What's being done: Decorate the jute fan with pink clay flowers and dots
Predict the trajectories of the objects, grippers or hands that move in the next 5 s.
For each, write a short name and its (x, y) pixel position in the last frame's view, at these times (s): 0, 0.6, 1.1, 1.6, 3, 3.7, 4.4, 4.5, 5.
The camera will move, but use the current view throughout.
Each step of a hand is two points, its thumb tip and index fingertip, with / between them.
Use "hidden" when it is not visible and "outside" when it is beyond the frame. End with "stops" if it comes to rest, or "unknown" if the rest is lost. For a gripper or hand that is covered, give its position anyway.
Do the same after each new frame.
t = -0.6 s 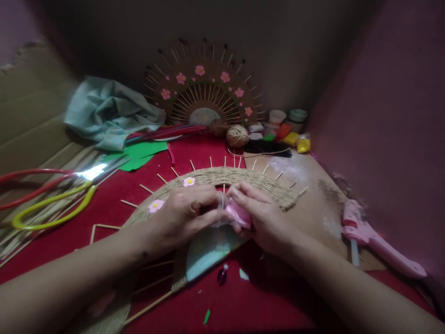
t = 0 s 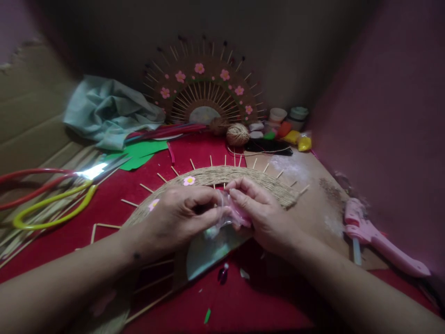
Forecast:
plastic bag of pink clay: (234, 211) (250, 201) (252, 202) (259, 199) (261, 197) (254, 198) (243, 199) (242, 200) (237, 199)
small pink clay ball: hidden (210, 182) hidden hidden hidden (224, 222) stops
left hand: (225, 212)/(220, 219) (215, 183)/(223, 184) (206, 169)/(207, 185) (207, 184)/(207, 182) (224, 232)/(228, 228) (222, 204)/(225, 205) (226, 201)/(224, 200) (226, 204)/(225, 205) (219, 201)/(230, 194)
right hand: (227, 190)/(229, 196) (243, 180)/(246, 187) (245, 181)/(248, 188) (254, 177)/(256, 183) (260, 173)/(257, 179) (252, 179)/(253, 184) (245, 185)/(244, 191) (245, 186)/(242, 191) (238, 200)/(236, 193)

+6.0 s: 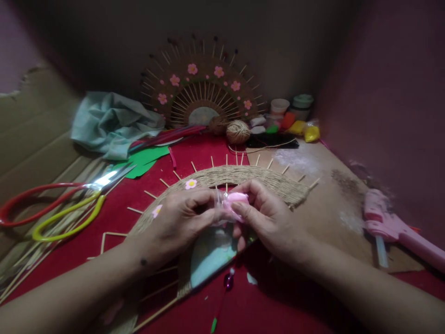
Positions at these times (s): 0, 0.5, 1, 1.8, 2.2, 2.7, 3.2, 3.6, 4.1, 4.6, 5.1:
plastic bag of pink clay: (232, 204) (235, 206) (243, 191) (245, 190) stops
left hand: (229, 209)/(228, 213) (226, 214)/(224, 215) (214, 187)/(207, 190) (214, 192)/(212, 188) (213, 188)/(214, 180) (210, 190)/(209, 176) (209, 184)/(209, 161) (210, 178)/(211, 170) (212, 185)/(212, 173) (206, 174)/(209, 178) (207, 181)/(218, 180)
right hand: (229, 200)/(234, 202) (229, 202)/(234, 201) (240, 188)/(247, 188) (242, 187)/(247, 184) stops

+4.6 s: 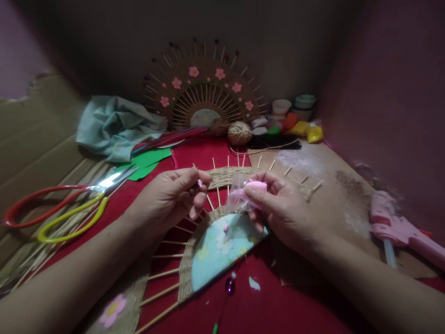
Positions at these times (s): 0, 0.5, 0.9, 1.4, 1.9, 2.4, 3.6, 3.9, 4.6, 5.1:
plastic bag of pink clay: (248, 191) (249, 191) (249, 191) (256, 184) (256, 185) (258, 183) (245, 194) (243, 196) (241, 197) (238, 202)
small pink clay ball: (200, 183) (203, 182) (209, 194) (215, 209) (222, 225) hidden (228, 236) stops
left hand: (207, 176)/(210, 181) (208, 184)/(219, 182) (209, 190)/(205, 190) (220, 216)/(222, 214) (223, 214)/(231, 215) (226, 238)/(236, 236) (222, 202)/(226, 195) (224, 204)/(225, 192) (216, 204)/(221, 200) (220, 213)/(229, 201)
right hand: (244, 187)/(250, 185) (244, 188)/(250, 185) (245, 187)/(251, 184) (253, 177)/(260, 175) (254, 177)/(261, 176) (255, 177)/(261, 175) (244, 190)/(248, 188) (239, 195)/(242, 194) (238, 198)/(241, 196) (233, 202)/(237, 199)

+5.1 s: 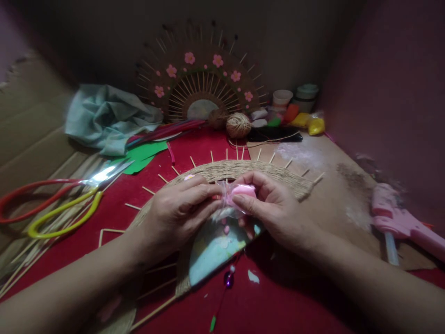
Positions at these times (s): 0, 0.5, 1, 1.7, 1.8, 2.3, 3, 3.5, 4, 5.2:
plastic bag of pink clay: (237, 195) (235, 198) (236, 202) (251, 183) (250, 183) (251, 183) (252, 182) stops
small pink clay ball: hidden hidden hidden (210, 189) (205, 184) (204, 181) (203, 175) (202, 183) hidden (204, 233)
left hand: (218, 206)/(227, 194) (217, 211)/(229, 202) (222, 215)/(220, 223) (214, 190)/(210, 194) (213, 188)/(206, 187) (209, 179)/(210, 180) (208, 175)/(212, 174) (208, 182)/(203, 182) (206, 180)/(210, 186) (212, 242)/(217, 245)
right hand: (232, 194)/(236, 191) (229, 198)/(232, 196) (231, 196)/(235, 196) (246, 176)/(250, 176) (246, 177)/(250, 176) (246, 177)/(252, 176) (245, 177)/(252, 175) stops

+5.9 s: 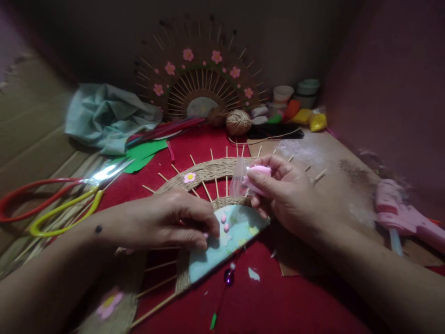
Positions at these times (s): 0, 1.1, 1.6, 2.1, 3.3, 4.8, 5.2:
plastic bag of pink clay: (252, 176) (252, 178) (251, 177) (251, 178) (243, 188) (231, 198) (231, 195)
left hand: (206, 247)/(217, 250) (212, 249)/(200, 242) (215, 223)/(214, 230) (215, 235)/(224, 239) (219, 195)/(225, 190) (215, 192)/(217, 204) (218, 200)/(223, 190)
right hand: (245, 172)/(253, 169) (244, 174)/(253, 171) (245, 174)/(253, 171) (244, 175)/(253, 172) (239, 180)/(240, 181) (231, 187)/(219, 175) (235, 183)/(223, 170)

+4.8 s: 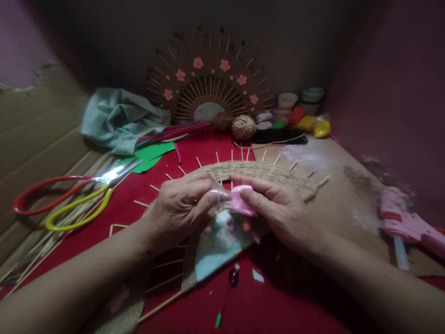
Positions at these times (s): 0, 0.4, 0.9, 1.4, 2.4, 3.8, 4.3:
plastic bag of pink clay: (238, 199) (238, 196) (238, 200) (238, 203) (251, 184) (259, 196) (257, 195)
left hand: (223, 193)/(224, 205) (225, 201)/(230, 192) (225, 201)/(236, 194) (228, 204)/(230, 205) (207, 164)/(206, 167) (208, 162)/(210, 156) (211, 167)/(214, 164)
right hand: (238, 188)/(227, 177) (243, 185)/(229, 173) (240, 190)/(226, 177) (239, 190)/(225, 187) (248, 177)/(252, 178) (259, 184)/(259, 185) (260, 186)/(258, 183)

